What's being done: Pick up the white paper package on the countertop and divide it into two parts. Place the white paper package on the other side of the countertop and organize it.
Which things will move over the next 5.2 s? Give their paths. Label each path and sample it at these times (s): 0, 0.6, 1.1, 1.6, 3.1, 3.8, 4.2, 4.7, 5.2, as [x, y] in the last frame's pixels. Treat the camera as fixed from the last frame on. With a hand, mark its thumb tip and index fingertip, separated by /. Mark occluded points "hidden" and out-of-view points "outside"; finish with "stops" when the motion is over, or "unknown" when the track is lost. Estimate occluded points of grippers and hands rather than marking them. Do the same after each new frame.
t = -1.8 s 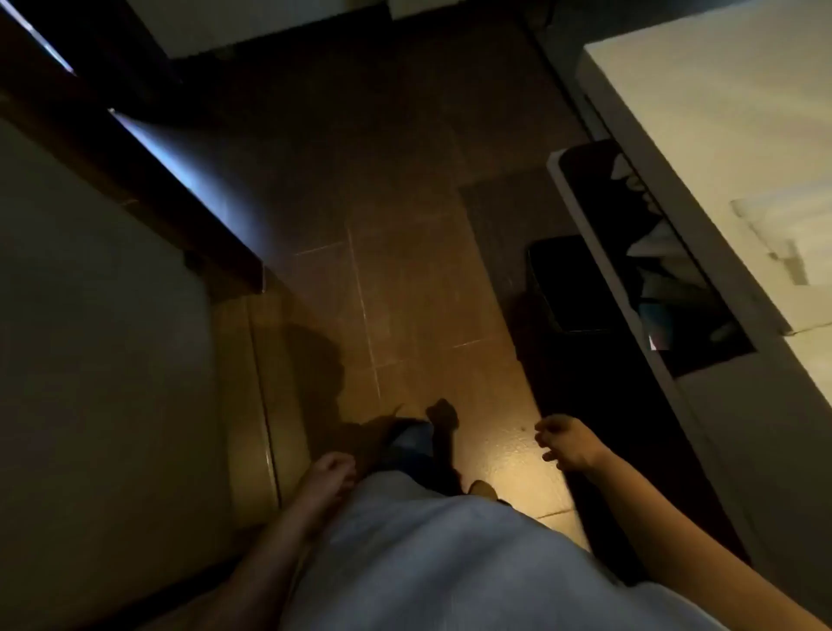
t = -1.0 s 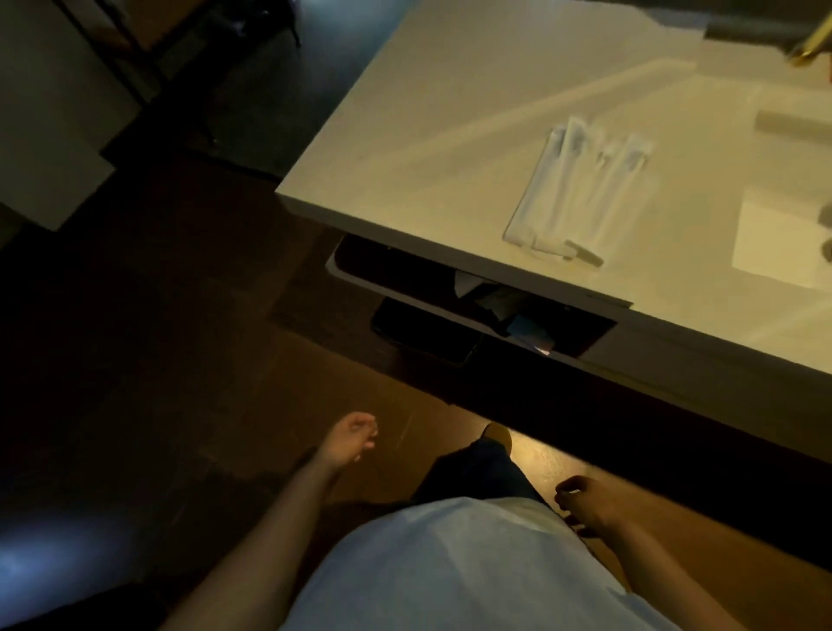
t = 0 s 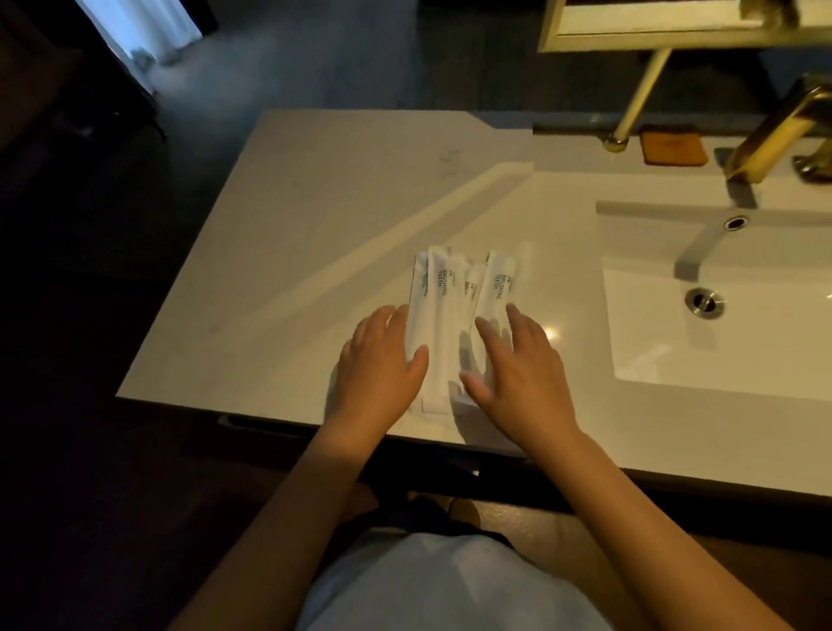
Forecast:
white paper toothbrush package: [439, 325] [434, 324] [439, 330] [449, 341] outside outside outside outside outside
white paper toothbrush package: [469, 325] [461, 324] [460, 337] [471, 352] outside outside outside outside outside
white paper toothbrush package: [491, 319] [477, 323] [473, 342] [478, 360] outside outside outside outside outside
left hand: [423, 340]/[404, 302] [445, 337]/[429, 328] [453, 352]/[442, 328] [454, 352]/[449, 339] outside outside outside outside outside
right hand: [463, 371]/[482, 320] [433, 363]/[454, 316] [458, 336]/[501, 306] [471, 358]/[474, 349] outside outside outside outside outside

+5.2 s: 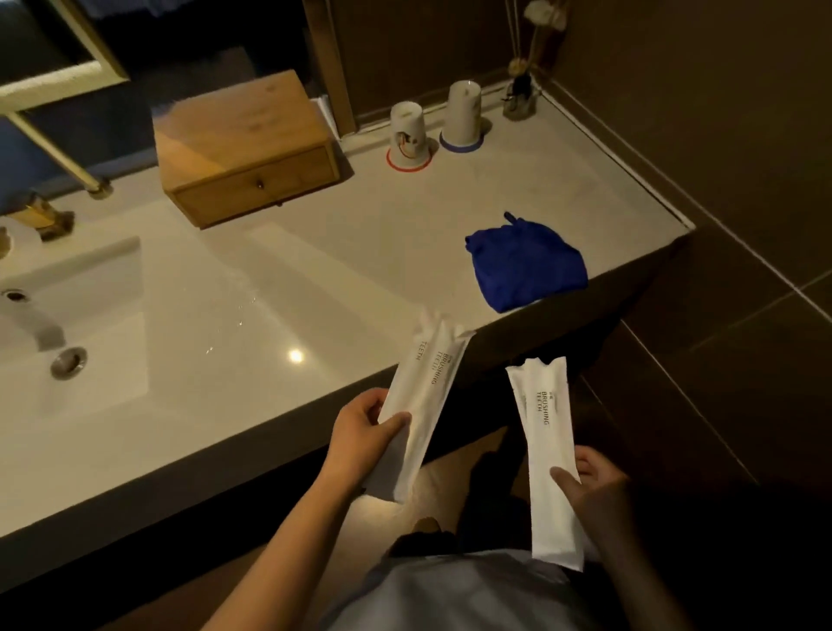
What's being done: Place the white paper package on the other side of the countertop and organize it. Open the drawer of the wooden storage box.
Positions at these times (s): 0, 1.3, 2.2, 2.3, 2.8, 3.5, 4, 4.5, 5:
white paper toothbrush package: [419, 407] [417, 221] stops
white paper toothbrush package: [536, 442] [435, 221] [428, 207] stops
white paper toothbrush package: [553, 462] [447, 216] [437, 200] stops
wooden storage box drawer: [259, 186] [259, 186] [259, 186] [259, 186] [259, 186] [264, 185] [265, 187] [275, 213] [281, 225]
left hand: [410, 414]/[408, 402] [394, 219]/[398, 223] [401, 277]/[414, 232] [401, 277]/[413, 230] [269, 175]/[272, 161] [232, 139]/[237, 116] stops
right hand: [554, 477]/[558, 459] [434, 217]/[455, 189] [427, 255]/[425, 215] [427, 254]/[425, 215] [311, 178]/[315, 176] [257, 175]/[255, 192] [256, 184]/[248, 192] [279, 241]/[270, 246] [287, 263]/[278, 266]

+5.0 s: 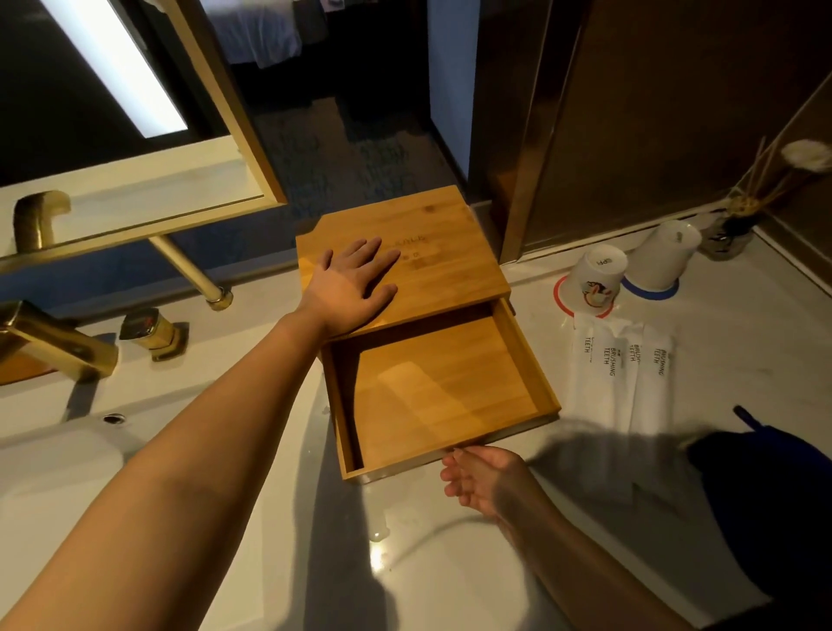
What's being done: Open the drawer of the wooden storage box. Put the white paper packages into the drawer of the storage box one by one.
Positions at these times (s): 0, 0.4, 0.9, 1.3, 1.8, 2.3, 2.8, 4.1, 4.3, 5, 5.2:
white paper toothbrush package: [611, 401] [611, 401] [611, 401] [611, 401] [611, 412] [519, 281] [422, 372] [412, 335] [421, 333] hidden hidden
left hand: [394, 281]/[396, 246] [384, 294]/[380, 255] [383, 294]/[377, 255] [385, 293]/[380, 255] [385, 294]/[379, 255] [387, 293]/[382, 255] [383, 292]/[379, 253] stops
right hand: [448, 452]/[442, 464] [443, 436]/[435, 448] [473, 440]/[472, 450] [577, 401]/[617, 391] [619, 394]/[619, 404] [524, 293]/[531, 287] [438, 405]/[429, 378] [416, 358]/[418, 322] [402, 362]/[416, 323] [429, 372]/[435, 336] [536, 378]/[538, 355]

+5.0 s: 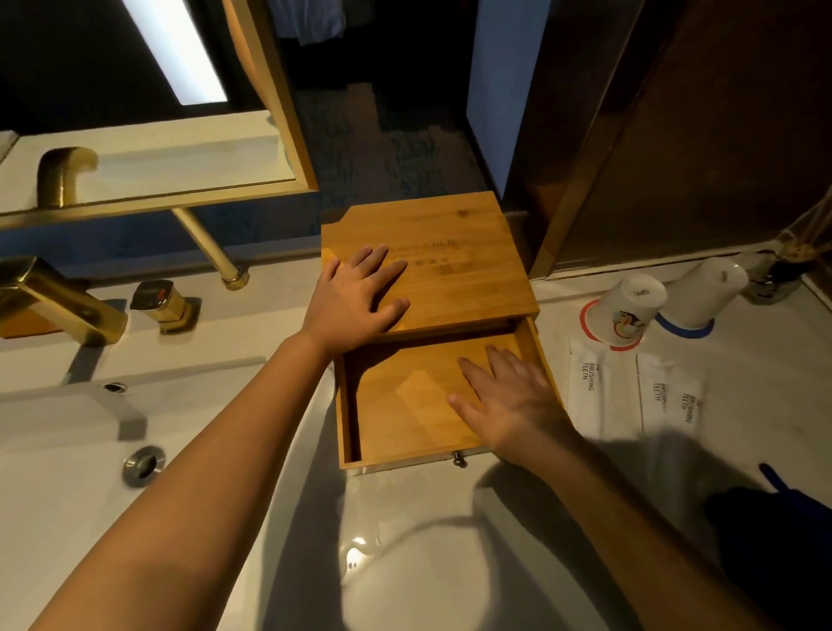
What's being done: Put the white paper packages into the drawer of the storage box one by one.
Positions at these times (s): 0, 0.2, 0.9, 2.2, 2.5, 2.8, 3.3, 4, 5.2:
white paper toothbrush package: [588, 406] [588, 406] [593, 413] [474, 330] [439, 369] [436, 399] [442, 390] [437, 359] [437, 358]
right hand: [447, 388]/[456, 349] [561, 410]/[564, 386] [576, 464]/[600, 428] [500, 340]/[500, 341] [440, 392]/[436, 375] [417, 410]/[426, 401] [402, 426]/[418, 383] [403, 393]/[414, 349] [645, 436]/[671, 412]

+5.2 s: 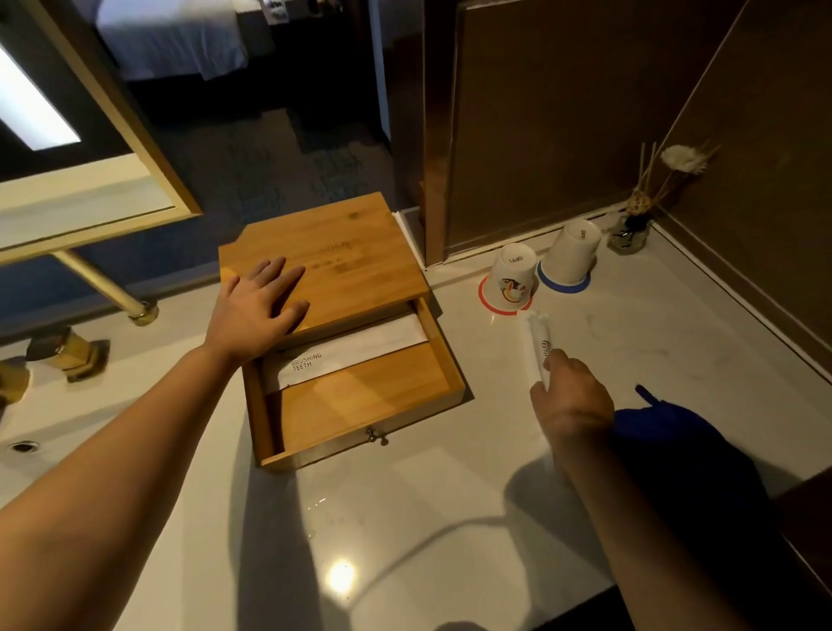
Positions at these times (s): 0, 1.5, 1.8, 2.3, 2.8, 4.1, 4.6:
white paper toothbrush package: [546, 371] [351, 386] [354, 380] [344, 381] stops
white paper toothbrush package: [457, 369] [457, 369] [457, 369] [457, 369] [537, 367] [340, 367] [332, 413]
right hand: [533, 380]/[552, 356] [317, 417]/[342, 394] [319, 420]/[342, 384] [408, 357]/[424, 337] [509, 390]/[534, 369] [367, 379]/[366, 374] [335, 409]/[352, 413]

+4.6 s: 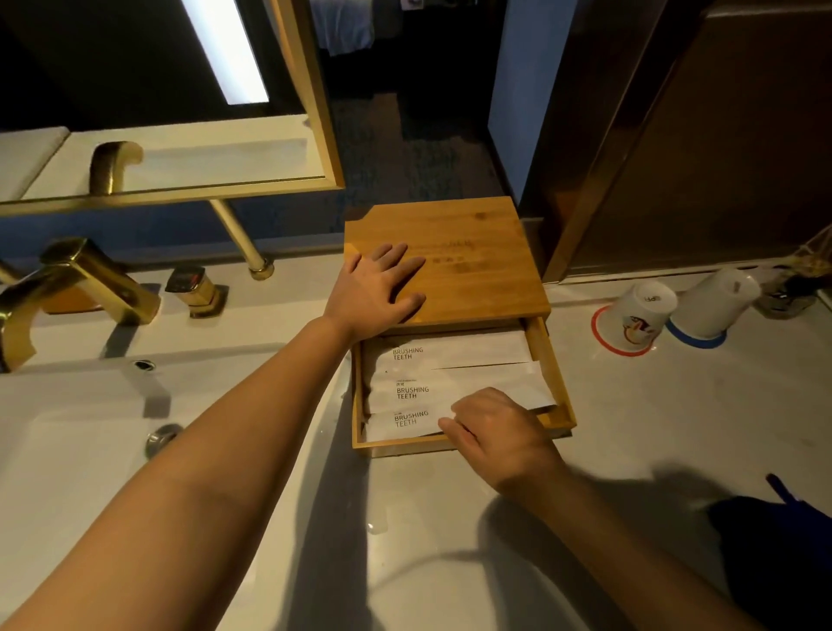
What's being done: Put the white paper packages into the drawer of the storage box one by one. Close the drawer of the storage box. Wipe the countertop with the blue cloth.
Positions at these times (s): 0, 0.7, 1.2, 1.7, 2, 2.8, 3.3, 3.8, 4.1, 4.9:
wooden storage box drawer: [460, 390] [460, 390] [460, 390] [459, 391] [458, 385] [449, 336] stops
blue cloth: [783, 557] [783, 557] [783, 557] [783, 557] [783, 557] [783, 557] [783, 557] [783, 557] [783, 557] [739, 580]
left hand: [422, 288]/[421, 252] [421, 289]/[420, 253] [421, 288]/[420, 253] [422, 290]/[420, 255] [423, 289]/[420, 253] [420, 291]/[421, 254] [430, 294]/[423, 270] [616, 550]/[588, 495] outside/[657, 546] outside/[650, 546]
right hand: [440, 413]/[449, 419] [442, 418]/[449, 396] [457, 429]/[454, 407] [459, 442]/[450, 463] [453, 431]/[444, 450] [442, 336]/[429, 350] [483, 362]/[473, 369] [675, 550]/[679, 513] [824, 617]/[813, 544] [803, 617]/[766, 584]

